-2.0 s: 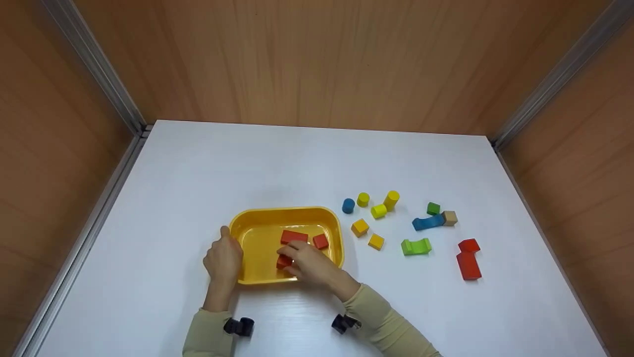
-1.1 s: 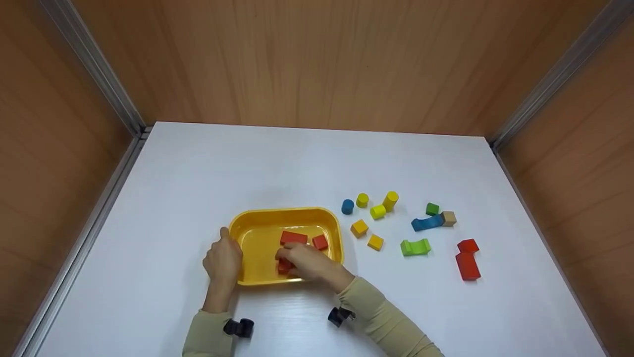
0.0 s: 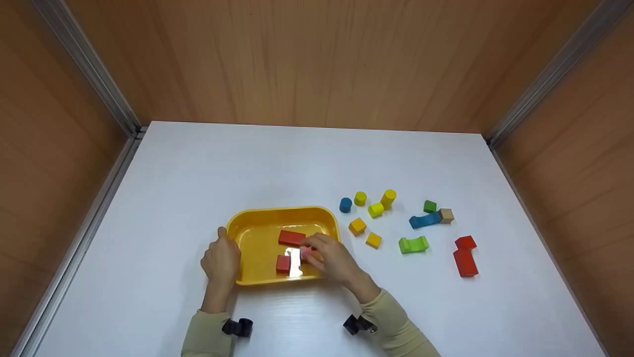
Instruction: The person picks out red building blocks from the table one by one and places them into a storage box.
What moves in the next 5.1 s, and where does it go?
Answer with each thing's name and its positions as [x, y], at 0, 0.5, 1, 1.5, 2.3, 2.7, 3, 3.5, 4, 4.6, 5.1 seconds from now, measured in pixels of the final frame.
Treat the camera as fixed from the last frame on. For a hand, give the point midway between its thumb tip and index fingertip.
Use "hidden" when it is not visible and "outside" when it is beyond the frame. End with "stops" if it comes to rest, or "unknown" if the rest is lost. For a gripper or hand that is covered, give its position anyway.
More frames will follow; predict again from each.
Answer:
long red rectangular block: [466, 263] [466, 263] [466, 263] [466, 263] [466, 263] [466, 260] [466, 260] [466, 260] [466, 260] [444, 249] [419, 242]
right hand: [296, 251] [333, 244] [370, 243] [407, 247] [460, 253] [465, 256] [465, 260] [464, 264] [463, 262] [440, 251] [416, 242]

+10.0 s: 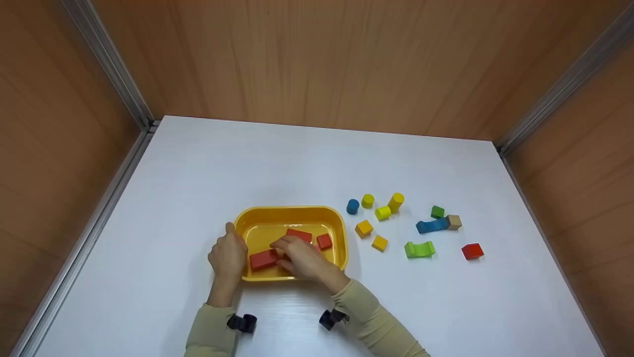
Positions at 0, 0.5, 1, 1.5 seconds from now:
right hand: [269, 255] [293, 244] [326, 242] [364, 240]

